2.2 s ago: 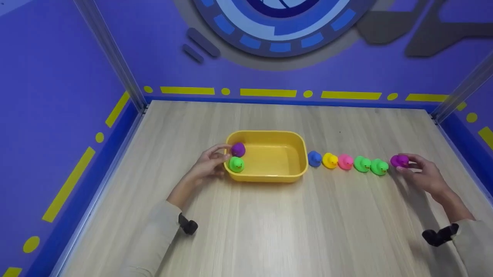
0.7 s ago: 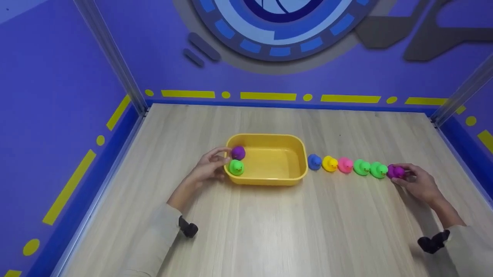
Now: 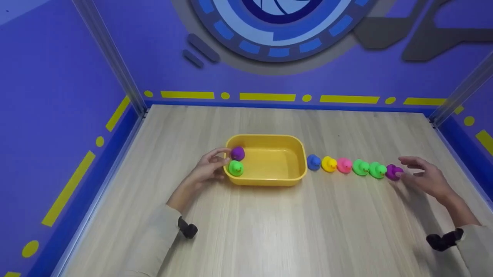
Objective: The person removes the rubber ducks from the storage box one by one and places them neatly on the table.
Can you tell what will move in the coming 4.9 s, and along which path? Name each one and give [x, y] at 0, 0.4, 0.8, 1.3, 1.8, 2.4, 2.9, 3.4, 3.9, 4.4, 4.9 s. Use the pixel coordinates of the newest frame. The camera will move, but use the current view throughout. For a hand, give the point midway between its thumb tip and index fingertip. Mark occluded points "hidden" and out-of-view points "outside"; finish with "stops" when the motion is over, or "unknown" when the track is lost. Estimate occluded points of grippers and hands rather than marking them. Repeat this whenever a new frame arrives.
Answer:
right hand: [401, 169] [399, 165] [389, 160] [367, 160] [349, 160] [319, 155] [292, 154] [282, 153] [264, 156] [250, 166] [242, 171]

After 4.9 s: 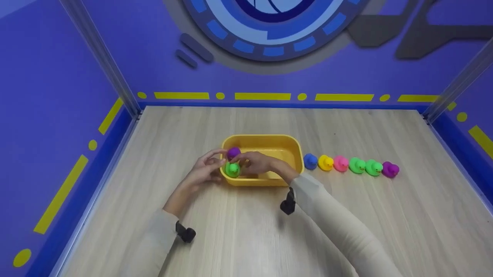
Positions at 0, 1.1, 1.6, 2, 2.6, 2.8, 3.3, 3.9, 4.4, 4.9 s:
green rubber duck: [233, 169] [236, 171] [244, 173] [249, 170] [259, 164] [265, 159] [276, 154] [290, 147] [298, 146] [308, 143]
right hand: [238, 172] [237, 177] [246, 176] [251, 174] [259, 169] [266, 165] [278, 159] [292, 152] [299, 150] [310, 147]

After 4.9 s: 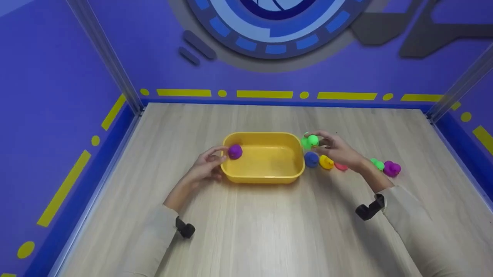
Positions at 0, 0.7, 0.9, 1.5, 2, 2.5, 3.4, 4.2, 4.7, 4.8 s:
green rubber duck: [310, 142] [331, 142] [338, 142] [356, 143] [370, 146] [381, 146] [407, 155] [412, 171] stops
right hand: [311, 145] [332, 146] [338, 146] [355, 147] [370, 150] [379, 150] [407, 159] [409, 173] stops

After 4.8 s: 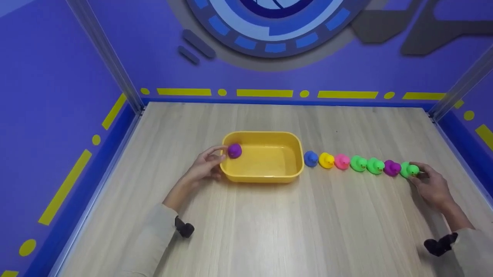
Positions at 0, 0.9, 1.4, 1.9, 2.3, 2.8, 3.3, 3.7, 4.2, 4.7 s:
right hand: [411, 172] [415, 167] [399, 155] [375, 154] [361, 153] [339, 151] [315, 150] [296, 146] [272, 143] [257, 146]

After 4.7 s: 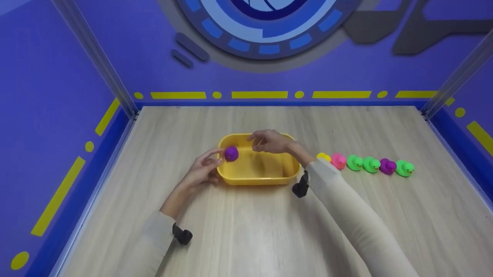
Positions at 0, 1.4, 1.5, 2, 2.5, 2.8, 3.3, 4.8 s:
purple rubber duck: [231, 153] [237, 156] [238, 156] [242, 155] [245, 151] [246, 148] [248, 148] [274, 151]
right hand: [253, 148] [238, 161] [239, 162] [243, 160] [245, 156] [244, 153] [248, 152] [275, 154]

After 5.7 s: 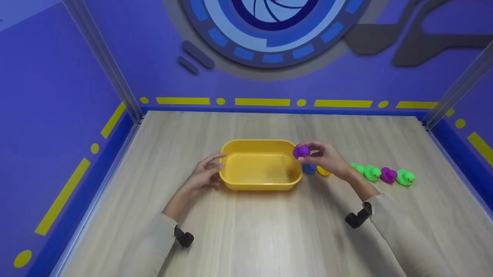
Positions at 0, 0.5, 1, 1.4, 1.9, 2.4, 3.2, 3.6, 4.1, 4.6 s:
purple rubber duck: [301, 152] [320, 149] [332, 151] [342, 154] [358, 156] [371, 157] [389, 160] [405, 159] [418, 163] [426, 170]
right hand: [300, 156] [319, 153] [332, 155] [342, 157] [358, 159] [372, 160] [389, 163] [404, 163] [414, 165] [423, 172]

